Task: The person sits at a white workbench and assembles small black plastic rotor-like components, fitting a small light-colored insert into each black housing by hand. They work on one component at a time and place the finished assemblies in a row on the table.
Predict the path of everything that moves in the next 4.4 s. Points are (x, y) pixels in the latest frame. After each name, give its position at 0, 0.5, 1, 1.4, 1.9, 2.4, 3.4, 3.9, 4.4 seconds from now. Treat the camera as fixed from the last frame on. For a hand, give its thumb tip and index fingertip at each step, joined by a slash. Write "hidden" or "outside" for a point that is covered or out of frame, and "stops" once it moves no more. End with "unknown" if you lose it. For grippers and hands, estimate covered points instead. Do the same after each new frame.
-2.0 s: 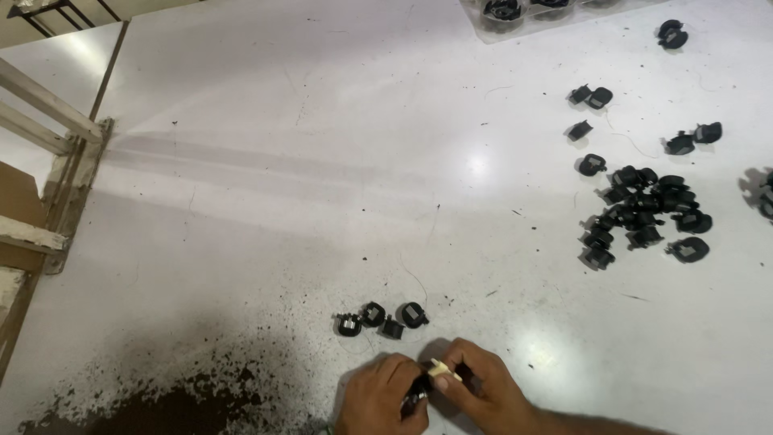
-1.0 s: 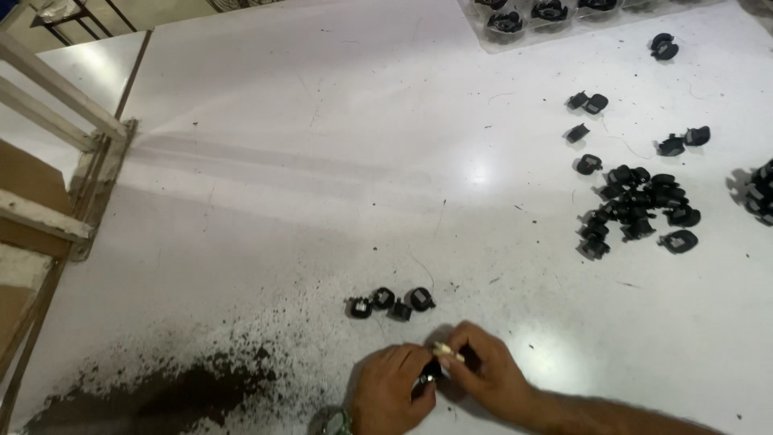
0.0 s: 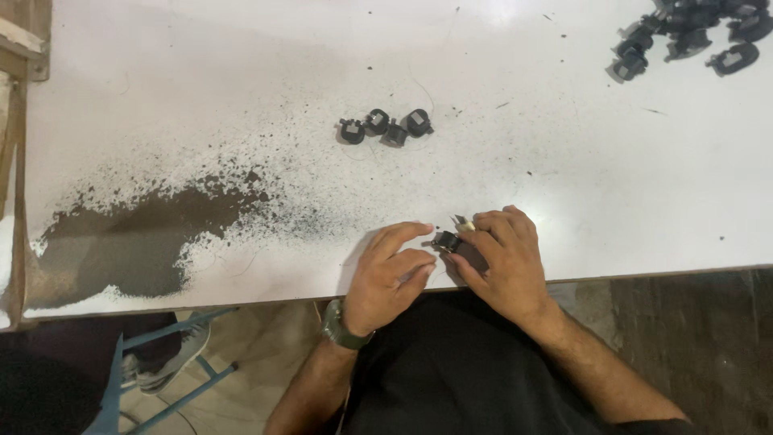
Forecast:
small knife with a cream-taped handle: (465, 225) (467, 227) (482, 237) (469, 267) (469, 273) (469, 276) stops
left hand: (429, 269)/(429, 260) (456, 260)/(448, 237) (449, 272)/(433, 251) (440, 260)/(437, 250) (434, 263)/(434, 257) (443, 261)/(442, 255) (446, 263)/(445, 257) (435, 260)/(433, 260) (438, 264)/(439, 258)
right hand: (453, 260)/(462, 232) (455, 262)/(464, 235) (471, 261)/(471, 244) (460, 270)/(462, 256) (456, 270)/(459, 261) (452, 272)/(460, 264) (455, 273)/(461, 264) stops

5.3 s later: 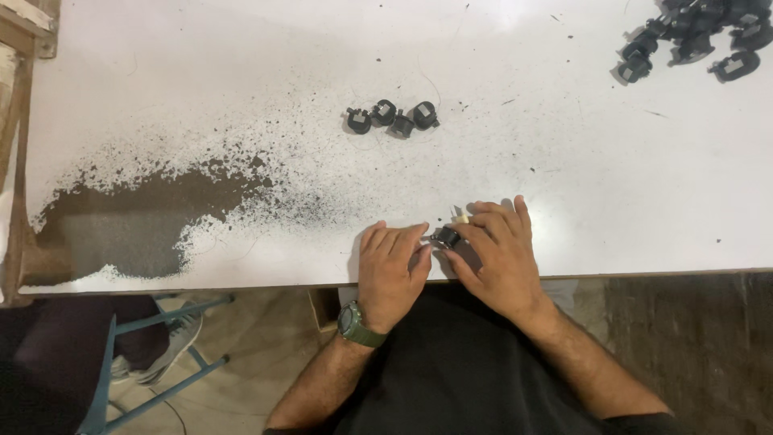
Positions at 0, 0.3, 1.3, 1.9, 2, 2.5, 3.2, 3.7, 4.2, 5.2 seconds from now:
small knife with a cream-taped handle: (460, 217) (461, 226) (471, 231) (468, 271) (469, 274) (529, 202) (485, 205) (477, 217) (477, 220) (481, 223)
small black coil bobbin: (446, 237) (451, 244) (448, 245) (450, 246) (450, 246) (584, 118) (675, 114) stops
small black coil bobbin: (424, 115) (424, 115) (424, 115) (424, 115) (424, 115) (424, 115) (458, 231) (459, 236) (466, 239) (466, 238)
left hand: (429, 249)/(426, 230) (438, 253)/(436, 243) (434, 254)/(428, 252) (441, 261)/(433, 256) (442, 259)/(435, 256) (438, 171)/(426, 149) (465, 234)/(458, 192) (428, 244)/(429, 240) (451, 249)/(459, 230) (449, 254)/(455, 243)
right hand: (451, 257)/(455, 225) (452, 261)/(456, 234) (460, 261)/(461, 244) (456, 271)/(459, 262) (456, 273)/(457, 263) (528, 210)/(537, 198) (475, 252)/(475, 217) (461, 254)/(472, 228) (465, 253)/(474, 223) (463, 254)/(478, 232)

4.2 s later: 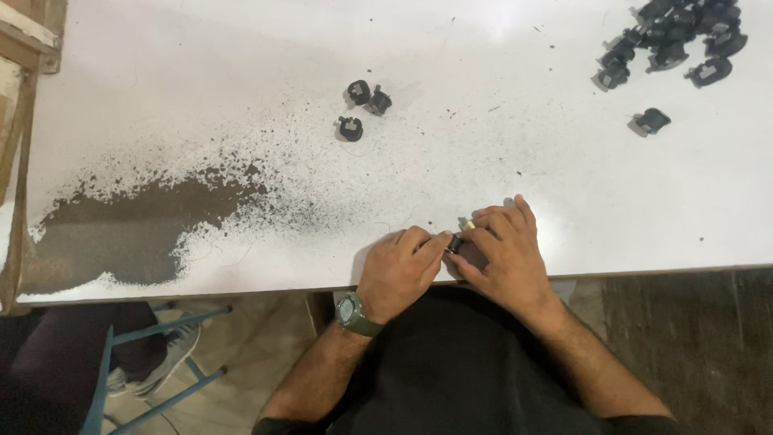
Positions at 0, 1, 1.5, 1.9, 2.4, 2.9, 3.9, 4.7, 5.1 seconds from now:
small knife with a cream-taped handle: (466, 226) (470, 229) (488, 234) (474, 270) (472, 273) (471, 276) (466, 221) (463, 234) (470, 239)
left hand: (441, 255)/(448, 235) (439, 260)/(445, 248) (449, 263)/(439, 246) (443, 262)/(441, 251) (448, 260)/(447, 255) (441, 257)/(439, 253) (439, 253)/(433, 233) (441, 255)/(436, 248) (432, 259)/(424, 257)
right hand: (455, 259)/(463, 229) (454, 259)/(467, 237) (475, 256)/(475, 245) (464, 270)/(465, 255) (462, 270)/(464, 258) (462, 271)/(462, 266) (455, 258)/(461, 230) (452, 270)/(456, 246) (458, 266)/(461, 250)

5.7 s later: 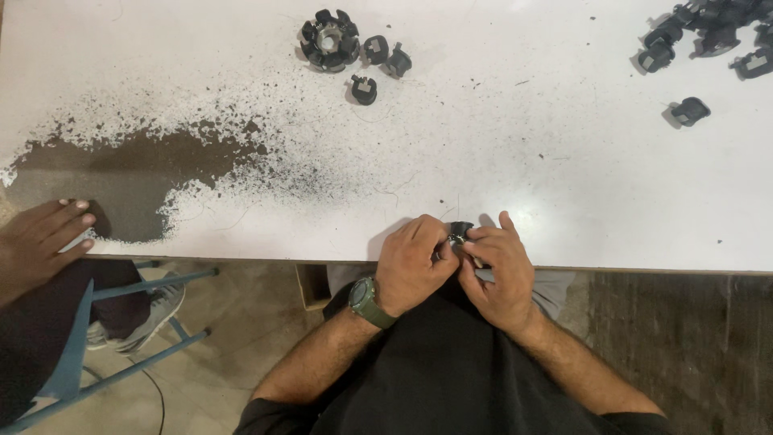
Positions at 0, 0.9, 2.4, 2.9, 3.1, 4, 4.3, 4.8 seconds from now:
small knife with a cream-taped handle: (477, 261) (504, 209) (476, 253) (476, 256) (476, 258) (472, 257) (495, 200) (478, 214)
small black coil bobbin: (459, 232) (703, 57) stops
small black coil bobbin: (364, 89) (414, 141) (462, 227) (462, 228) (464, 229) (457, 228) (461, 227) (465, 237)
left hand: (445, 243)/(438, 240) (427, 153)/(409, 137) (449, 242)/(450, 232) (454, 243)/(452, 241) (452, 240)/(454, 233) (444, 243)/(443, 239) (441, 244)/(454, 196) (441, 241)/(446, 233)
right hand: (462, 255)/(468, 245) (506, 228)/(495, 217) (470, 253)/(476, 240) (464, 254)/(470, 244) (466, 255)/(472, 246) (466, 251)/(463, 245) (471, 249)/(485, 212) (468, 253)/(469, 229)

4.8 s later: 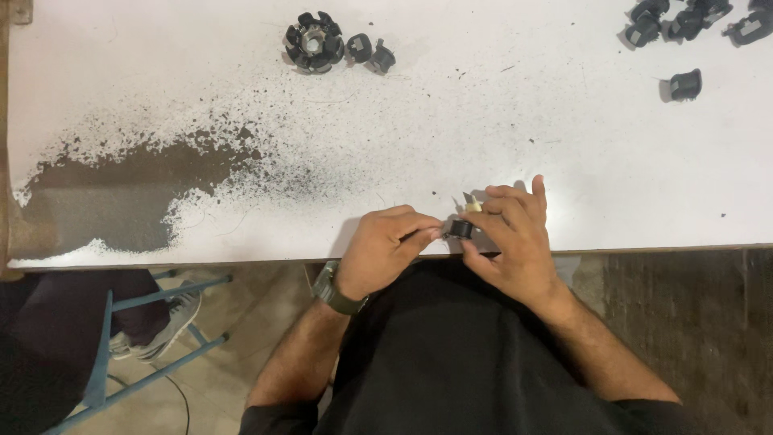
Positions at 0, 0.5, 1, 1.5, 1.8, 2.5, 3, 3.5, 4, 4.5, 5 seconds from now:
small knife with a cream-taped handle: (472, 204) (479, 208) (478, 205) (473, 203) (471, 205) (473, 205) (471, 207) (479, 201) (477, 258) (550, 184) (503, 193)
small black coil bobbin: (459, 228) (460, 232) (460, 227) (459, 224) (454, 223) (455, 224) (453, 224) (454, 225) (458, 229) (528, 156) (619, 67)
left hand: (435, 234)/(441, 226) (427, 241)/(418, 207) (437, 245)/(443, 244) (450, 231)/(449, 216) (432, 236)/(431, 225) (435, 236)/(436, 227) (440, 239)/(442, 230) (437, 229)/(429, 228) (445, 240)/(438, 235) (340, 174)/(335, 157) (399, 119)/(379, 103)
right hand: (465, 244)/(463, 220) (464, 240)/(464, 218) (463, 242)/(466, 216) (459, 239)/(462, 215) (455, 239)/(464, 214) (456, 240)/(463, 216) (454, 244)/(462, 219) (458, 247)/(468, 215) (466, 248)/(469, 240) (541, 190)/(553, 179) (506, 201)/(516, 186)

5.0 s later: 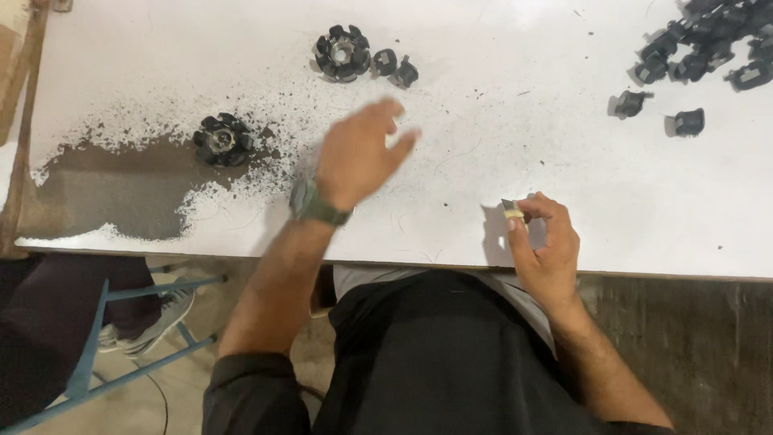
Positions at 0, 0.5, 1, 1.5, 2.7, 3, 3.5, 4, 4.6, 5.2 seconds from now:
small knife with a cream-taped handle: (512, 213) (511, 209) (477, 214) (494, 238) (474, 268) (470, 271) (484, 234) (477, 221) (479, 214) (469, 218)
small black coil bobbin: (405, 74) (437, 169) (460, 234) stops
left hand: (417, 134)/(399, 117) (443, 180)/(438, 175) (452, 244)/(460, 231) (446, 252)/(444, 239) (442, 248)/(441, 241) (442, 250)/(444, 240) (436, 236)/(435, 219) (438, 242)/(443, 227) (447, 237)/(447, 234) (445, 239)/(446, 230)
right hand: (514, 220)/(524, 206) (514, 226)/(511, 219) (463, 253)/(469, 223) (478, 253)/(481, 246) (463, 261)/(468, 256) (461, 261)/(462, 259) (481, 257)/(474, 244) (454, 254)/(472, 230) (460, 252)/(474, 221) (452, 253)/(465, 227)

